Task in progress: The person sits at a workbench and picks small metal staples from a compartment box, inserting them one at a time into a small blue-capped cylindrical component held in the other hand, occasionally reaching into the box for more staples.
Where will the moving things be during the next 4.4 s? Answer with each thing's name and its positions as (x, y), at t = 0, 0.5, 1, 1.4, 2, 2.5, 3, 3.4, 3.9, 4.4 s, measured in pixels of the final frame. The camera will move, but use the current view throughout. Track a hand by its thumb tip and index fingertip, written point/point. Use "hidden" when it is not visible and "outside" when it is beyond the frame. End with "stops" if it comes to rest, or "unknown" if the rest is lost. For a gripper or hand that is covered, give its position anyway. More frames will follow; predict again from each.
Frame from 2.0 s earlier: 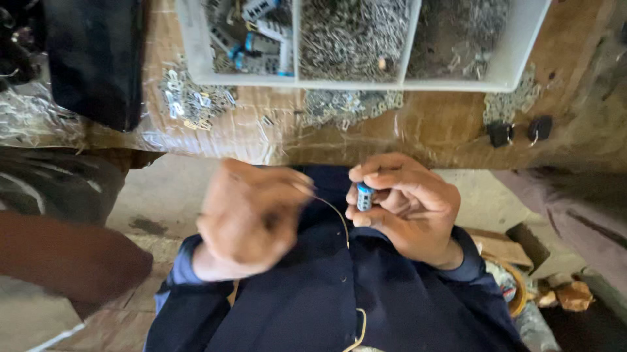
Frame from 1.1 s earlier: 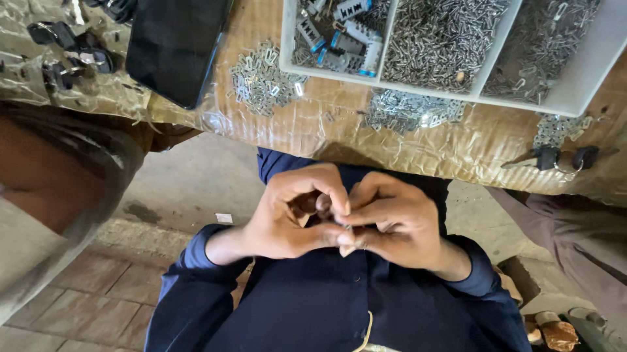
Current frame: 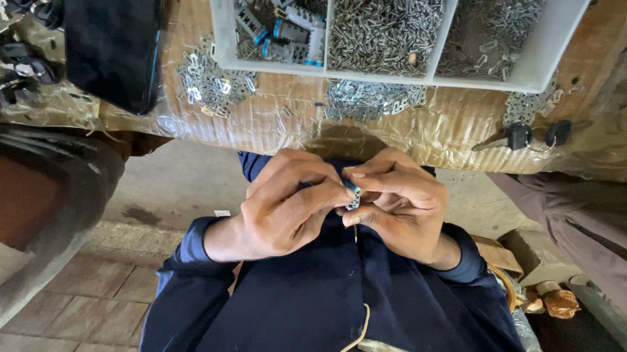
blue-capped slotted metal cylinder: (352, 197) (338, 204) (379, 199) (395, 196) (456, 218) (463, 213) (423, 209) (420, 205) (407, 194) (422, 218)
left hand: (342, 193)/(349, 186) (330, 199)/(317, 175) (286, 163)/(289, 163) (387, 198)/(396, 199) (440, 162)/(479, 132) (425, 171)/(461, 141) (353, 166)/(374, 152) (383, 191)/(391, 187) (402, 200)/(403, 191) (403, 206)/(423, 186)
right hand: (352, 214)/(355, 179) (340, 218)/(338, 187) (375, 218)/(389, 180) (386, 218)/(405, 183) (449, 234)/(468, 208) (441, 228)/(477, 206) (408, 222)/(436, 197) (405, 215)/(435, 192) (394, 214)/(418, 184) (416, 230)/(433, 203)

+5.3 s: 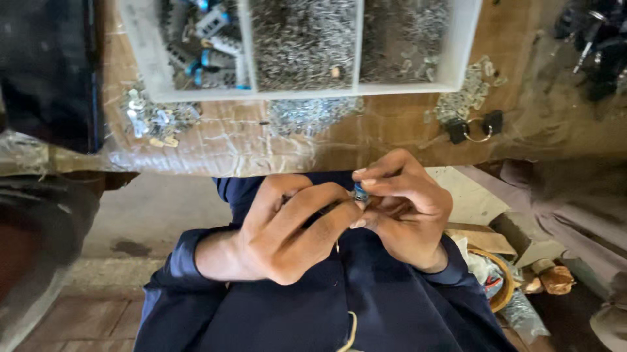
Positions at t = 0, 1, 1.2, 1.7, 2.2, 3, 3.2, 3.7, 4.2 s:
blue-capped slotted metal cylinder: (361, 194) (316, 208) (327, 211) (327, 204) (324, 235) (345, 200) (348, 199) (356, 229) (498, 183)
pair of black-headed keys on a ring: (475, 127) (475, 127) (475, 127) (475, 127) (475, 127) (475, 127) (475, 127) (475, 127) (467, 141)
left hand: (339, 211)/(347, 203) (245, 164)/(209, 128) (246, 171)/(208, 131) (292, 220)/(288, 219) (322, 241)/(316, 214) (291, 200)/(303, 193) (283, 198)/(307, 192) (352, 235)/(364, 202) (430, 161)/(454, 135)
right hand: (355, 216)/(366, 182) (316, 224)/(313, 191) (322, 224)/(324, 192) (327, 222)/(332, 186) (330, 256)/(324, 225) (338, 219)/(348, 184) (341, 217)/(353, 182) (354, 244)/(359, 218) (494, 189)/(505, 180)

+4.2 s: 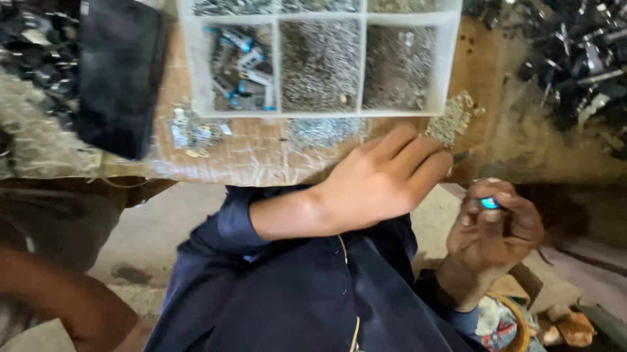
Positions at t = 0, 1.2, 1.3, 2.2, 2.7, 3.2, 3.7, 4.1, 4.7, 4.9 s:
blue-capped slotted metal cylinder: hidden hidden hidden hidden (373, 55) (373, 61) (374, 69) (364, 73) (364, 74) (363, 79)
left hand: (424, 177)/(442, 153) (256, 65)/(244, 33) (257, 71)/(246, 28) (267, 74)/(257, 54) (314, 85)/(315, 71) (325, 70)/(316, 56) (327, 56)/(318, 37) (333, 74)/(331, 53) (335, 78)/(336, 60) (340, 80)/(338, 58)
right hand: (486, 209)/(495, 200) (416, 159)/(455, 95) (401, 106)/(433, 46) (366, 79)/(367, 52) (389, 45)/(384, 26) (366, 76)/(376, 31) (367, 89)/(384, 41) (359, 90)/(375, 48) (363, 88)/(376, 50) (365, 91)/(375, 57)

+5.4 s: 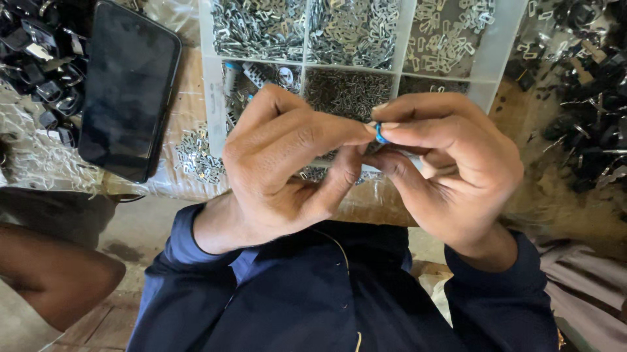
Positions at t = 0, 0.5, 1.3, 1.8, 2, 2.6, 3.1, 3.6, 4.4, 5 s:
blue-capped slotted metal cylinder: (378, 135) (380, 130) (387, 127) (373, 132) (373, 134) (398, 112) (383, 138) (394, 121) (390, 146) (394, 123)
left hand: (358, 141)/(365, 131) (354, 153)/(351, 144) (355, 140)/(360, 137) (357, 151)/(359, 143) (355, 149)/(345, 136) (356, 122)/(348, 113) (356, 150)/(346, 134) (355, 127)/(363, 110) (373, 154)/(352, 143) (355, 130)/(355, 104)
right hand: (381, 147)/(392, 128) (383, 145)/(397, 128) (387, 137)/(402, 103) (379, 141)/(384, 126) (379, 142)/(384, 125) (394, 137)/(415, 90) (385, 145)/(400, 120) (392, 136)/(412, 104) (377, 145)/(404, 132) (392, 132)/(416, 102)

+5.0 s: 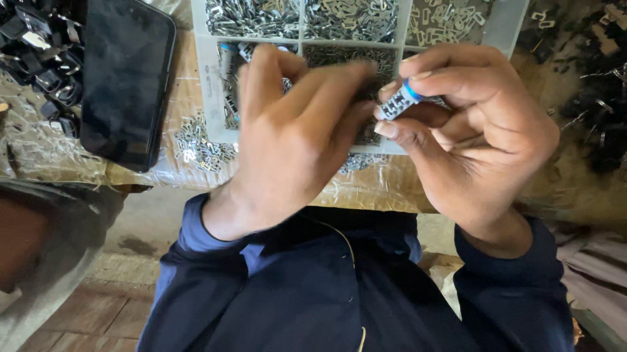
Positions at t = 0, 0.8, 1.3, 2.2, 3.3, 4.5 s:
blue-capped slotted metal cylinder: (398, 102) (393, 112) (394, 109) (371, 125) (393, 122) (375, 133)
left hand: (357, 111)/(355, 81) (381, 102)/(357, 93) (369, 123)/(347, 106) (367, 134)/(340, 118) (372, 131)/(343, 120) (374, 144)/(365, 128)
right hand: (396, 111)/(421, 77) (389, 118)/(419, 90) (390, 120)/(416, 85) (373, 128)/(381, 116) (386, 133)/(411, 112) (382, 124)/(392, 118)

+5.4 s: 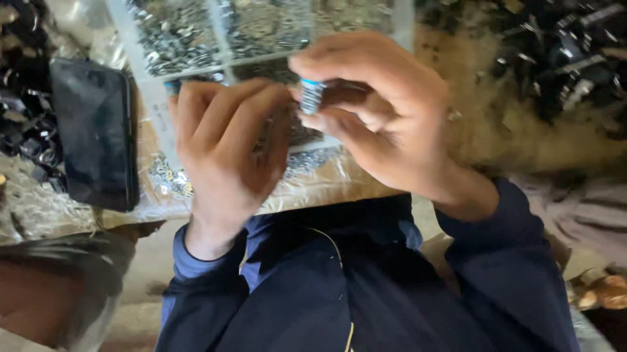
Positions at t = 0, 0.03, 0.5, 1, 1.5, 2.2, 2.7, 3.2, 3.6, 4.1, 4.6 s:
blue-capped slotted metal cylinder: (312, 95) (311, 91) (420, 223) (401, 224) (552, 198) (470, 225) (359, 226) (314, 235) (319, 234) (324, 241) (324, 229)
pair of black-headed keys on a ring: hidden hidden hidden hidden (460, 168) (442, 165) stops
left hand: (288, 104)/(289, 88) (290, 106)/(291, 89) (427, 186)/(421, 168) (484, 130)/(495, 113) (407, 190)/(426, 175) (365, 202)/(380, 185) (328, 240)/(336, 229) (284, 253)/(285, 245) (266, 224)/(241, 215) (256, 212)/(227, 184) (308, 246)/(293, 244)
right hand: (319, 109)/(314, 66) (318, 108)/(316, 65) (408, 237)/(429, 217) (395, 234)/(409, 213) (517, 212)/(578, 185) (445, 239)/(492, 208) (357, 240)/(359, 214) (319, 248)/(312, 224) (322, 247)/(311, 218) (327, 252)/(318, 223) (328, 244)/(323, 211)

